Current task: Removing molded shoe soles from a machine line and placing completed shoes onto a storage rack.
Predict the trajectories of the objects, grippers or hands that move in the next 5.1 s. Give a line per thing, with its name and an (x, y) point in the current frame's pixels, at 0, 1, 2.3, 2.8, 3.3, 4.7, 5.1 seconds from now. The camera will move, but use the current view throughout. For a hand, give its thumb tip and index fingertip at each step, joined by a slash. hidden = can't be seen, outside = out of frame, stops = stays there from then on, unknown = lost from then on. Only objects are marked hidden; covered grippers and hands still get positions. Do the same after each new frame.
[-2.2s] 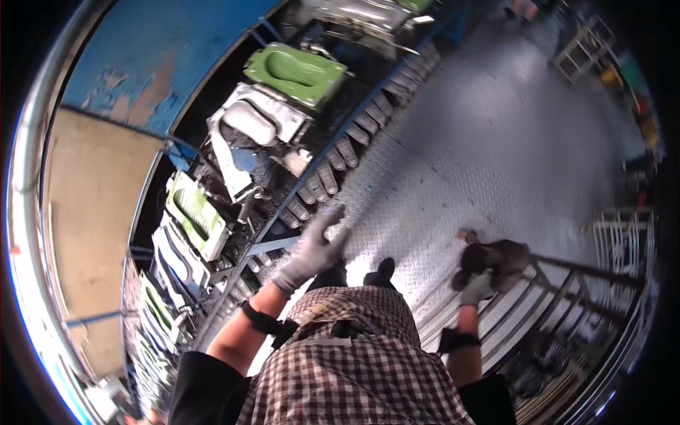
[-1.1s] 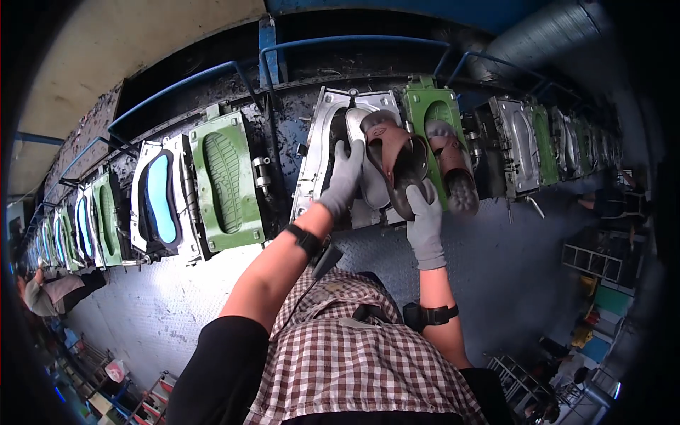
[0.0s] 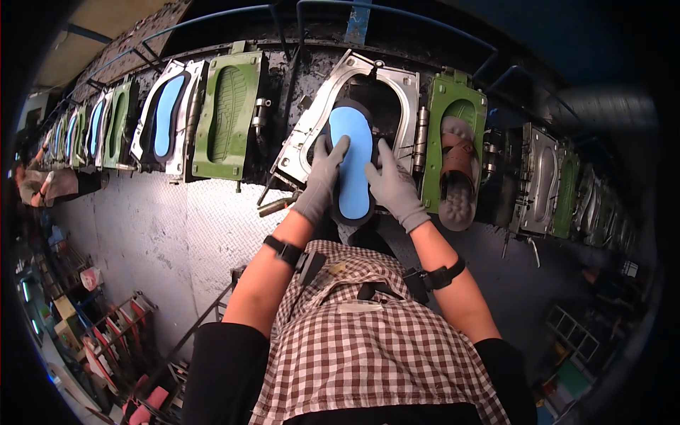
brown sandal with blue underside: (351, 161) (396, 112) (461, 142) stops
brown sandal with blue underside: (457, 173) (457, 173) (570, 205) (576, 170) (537, 168) (530, 178) (576, 192)
silver metal shoe last: (544, 181) (544, 181) (544, 181) (532, 184) (517, 216) hidden hidden
hinged silver mold frame: (529, 178) (529, 178) (517, 158) (540, 163) stops
left hand: (346, 142)/(335, 133) (414, 171)/(394, 126) (494, 236)/(486, 231) (535, 172)/(528, 172) (515, 238)/(505, 223) (518, 178)/(517, 163) (592, 212)/(593, 201)
right hand: (364, 166)/(376, 143) (449, 166)/(462, 145) (571, 228)/(573, 220) (573, 184)/(575, 176) (523, 205)/(520, 195) (563, 224)/(569, 213) (543, 355)/(540, 355)

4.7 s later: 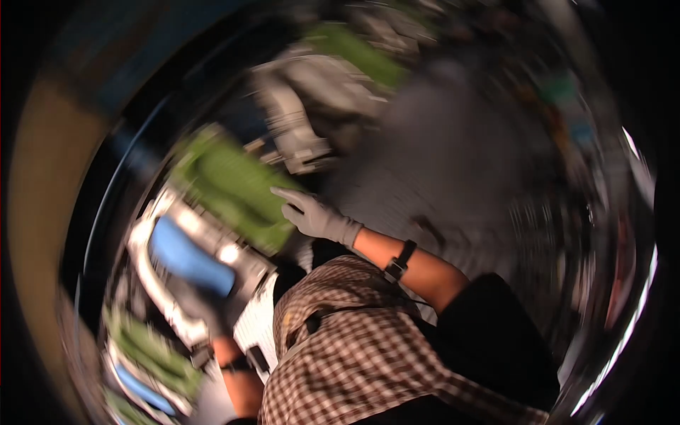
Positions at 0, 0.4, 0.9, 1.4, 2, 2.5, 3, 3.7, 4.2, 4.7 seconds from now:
brown sandal with blue underside: (192, 257) (176, 254) stops
brown sandal with blue underside: hidden (537, 265) (537, 265) (539, 271) (410, 71) (398, 31) (401, 11) (342, 34) (315, 82) (322, 116)
brown sandal with blue underside: hidden (529, 281) (529, 281) (533, 286) (437, 96) (426, 40) (419, 12) stops
brown sandal with blue underside: hidden (522, 302) (513, 298) (496, 302) (482, 146) (441, 48) (427, 9) stops
brown sandal with blue underside: hidden (513, 320) (512, 323) (493, 323) (504, 141) (458, 41) (434, 4) hidden hidden hidden
silver metal shoe last: hidden (337, 82) (337, 82) (337, 82) (337, 82) (337, 82) (337, 82) (305, 108) (341, 149) hidden
left hand: (194, 268)/(179, 259) (275, 151)/(265, 130) (523, 261)/(534, 249) (527, 279)/(522, 273) (422, 96)/(414, 96) (412, 36)/(405, 44) (403, 12)/(405, 20) (276, 94)/(278, 104) (303, 145)/(310, 137) (301, 103)/(279, 114)
right hand: (283, 209)/(273, 186) (500, 243)/(500, 243) (510, 303)/(508, 319) (478, 325)/(484, 325) (486, 159)/(487, 151) (448, 51)/(448, 47) (438, 22)/(438, 16) (367, 47)/(357, 42) (340, 131)/(325, 126) (329, 120)/(317, 114)

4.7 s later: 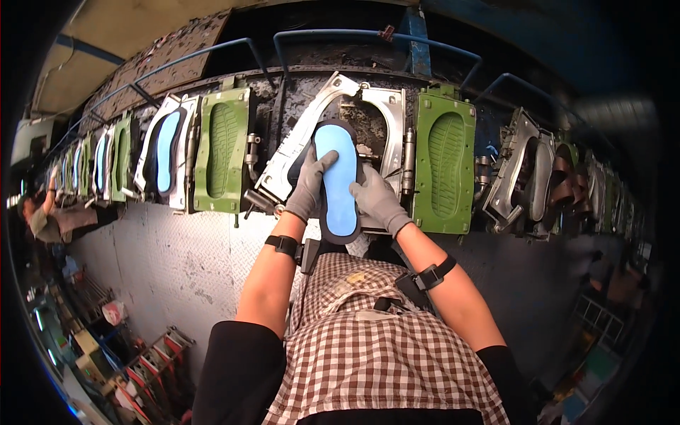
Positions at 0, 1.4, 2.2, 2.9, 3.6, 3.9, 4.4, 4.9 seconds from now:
brown sandal with blue underside: (337, 178) (369, 150) stops
brown sandal with blue underside: (563, 189) (552, 185) (534, 170) (522, 190) (548, 172) (549, 180) stops
brown sandal with blue underside: (578, 192) (578, 192) (578, 192) (578, 192) (578, 192) (580, 194) (608, 206) (616, 180)
brown sandal with blue underside: hidden (583, 198) (583, 198) (583, 198) (583, 198) (581, 202) (613, 207) (613, 207)
silver metal shoe last: (541, 181) (538, 179) (513, 221) hidden hidden hidden hidden hidden
silver metal shoe last: hidden (597, 193) (597, 193) (597, 193) (597, 193) (597, 193) (598, 192) (580, 198)
left hand: (337, 152)/(328, 141) (539, 183)/(517, 161) (521, 232)/(510, 226) (521, 176)/(515, 174) (557, 207)/(554, 177) (563, 187)/(562, 165) (600, 197)/(591, 183) (580, 183)/(577, 184)
right hand: (352, 186)/(360, 171) (545, 210)/(545, 207) (522, 209)/(519, 199) (527, 197)/(527, 182) (579, 210)/(594, 197) (596, 217)/(598, 208) (604, 222)/(602, 218) (607, 191)/(609, 184)

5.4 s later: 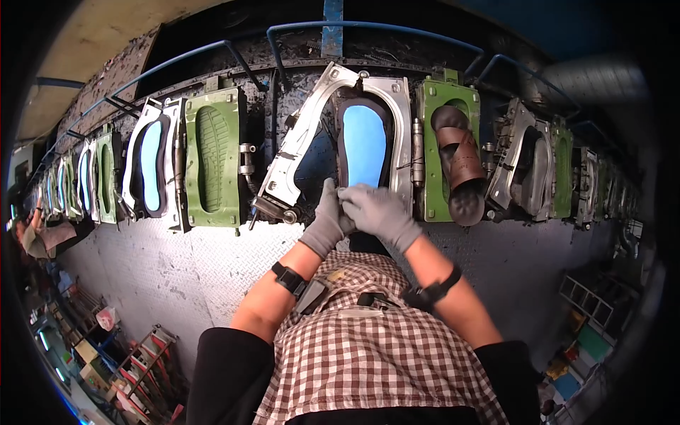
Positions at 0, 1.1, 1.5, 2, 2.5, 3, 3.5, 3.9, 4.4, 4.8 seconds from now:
brown sandal with blue underside: (363, 146) (377, 144) (391, 146) stops
brown sandal with blue underside: (459, 164) (459, 164) (506, 160) (566, 164) (524, 170) (526, 184) (517, 176) (536, 179) (542, 172) (541, 173)
silver metal shoe last: (538, 175) (538, 175) (538, 175) (523, 177) hidden hidden hidden hidden hidden hidden
left hand: (329, 177)/(362, 183) (377, 135)/(345, 114) (497, 175)/(498, 135) (532, 172)/(525, 164) (516, 226)/(512, 222) (529, 172)/(520, 166) (476, 162)/(478, 164) (529, 160)/(518, 153) (531, 154)/(517, 150) (529, 163)/(521, 150)
right hand: (346, 205)/(341, 197) (407, 156)/(414, 133) (510, 197)/(520, 181) (568, 181)/(571, 173) (522, 207)/(519, 200) (525, 187)/(527, 175) (525, 181)/(528, 167) (529, 184)/(533, 171) (538, 174)/(539, 156) (584, 229)/(588, 222)

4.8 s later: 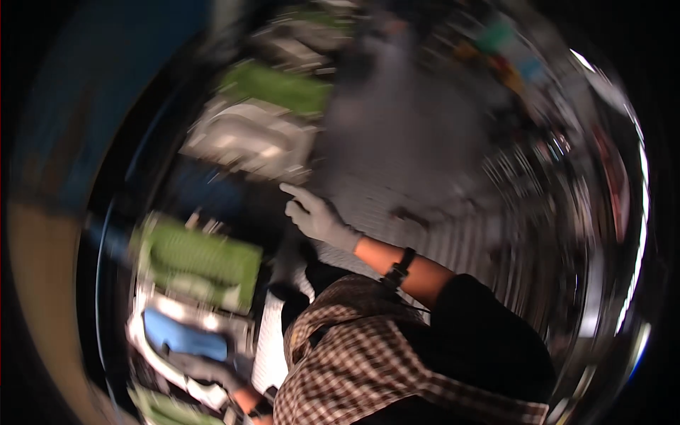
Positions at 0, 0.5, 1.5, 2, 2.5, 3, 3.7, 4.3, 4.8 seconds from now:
brown sandal with blue underside: (185, 335) hidden hidden hidden hidden (179, 394) stops
brown sandal with blue underside: hidden (583, 237) (524, 116) (309, 63) (301, 13) (317, 24) (283, 99) (270, 99) (270, 98)
brown sandal with blue underside: hidden (582, 258) (536, 149) (338, 62) (311, 16) stops
brown sandal with blue underside: hidden (578, 282) (560, 249) (383, 73) (320, 8) (323, 4) stops
brown sandal with blue underside: hidden (575, 305) (578, 242) (402, 54) outside hidden hidden hidden hidden
hinged silver mold frame: hidden hidden (224, 190) (224, 190) (224, 190) (224, 190) (224, 190) (219, 206) (202, 237)
left hand: (176, 352)/(167, 349) (406, 148)/(409, 131) (519, 148)/(513, 138) (330, 72)/(326, 85) (316, 19)/(305, 29) (408, 28)/(401, 18) (295, 207)/(267, 195) (309, 210)/(297, 206) (269, 271)/(251, 273)
right hand: (286, 214)/(279, 193) (538, 260)/(551, 254) (549, 269)/(555, 273) (397, 73)/(401, 73) (334, 22)/(330, 16) (328, 20)/(316, 22) (306, 108)/(295, 108) (303, 105)/(295, 101) (298, 107)/(289, 107)

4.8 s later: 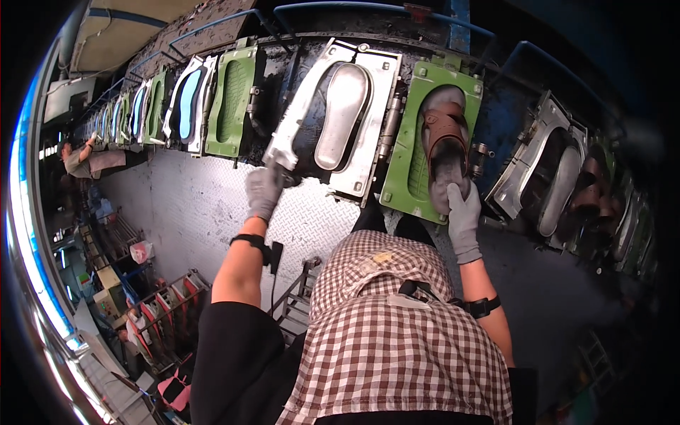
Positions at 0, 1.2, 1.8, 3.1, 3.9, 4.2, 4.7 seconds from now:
brown sandal with blue underside: (445, 147) (325, 120) (338, 128) (348, 112) stops
brown sandal with blue underside: (585, 198) (585, 198) (585, 198) (599, 188) (548, 205) (541, 216) (549, 201)
left hand: (281, 167)/(279, 152) (307, 140)/(335, 142) (350, 111)/(346, 88) (559, 179)/(552, 172) (525, 258)/(528, 249) (541, 211)/(525, 197) (553, 181)/(547, 172)
right hand: (453, 185)/(458, 175) (315, 175)/(321, 163) (355, 146)/(378, 129) (595, 208)/(602, 200) (532, 253)/(529, 241) (546, 221)/(551, 204) (554, 204)/(562, 190)

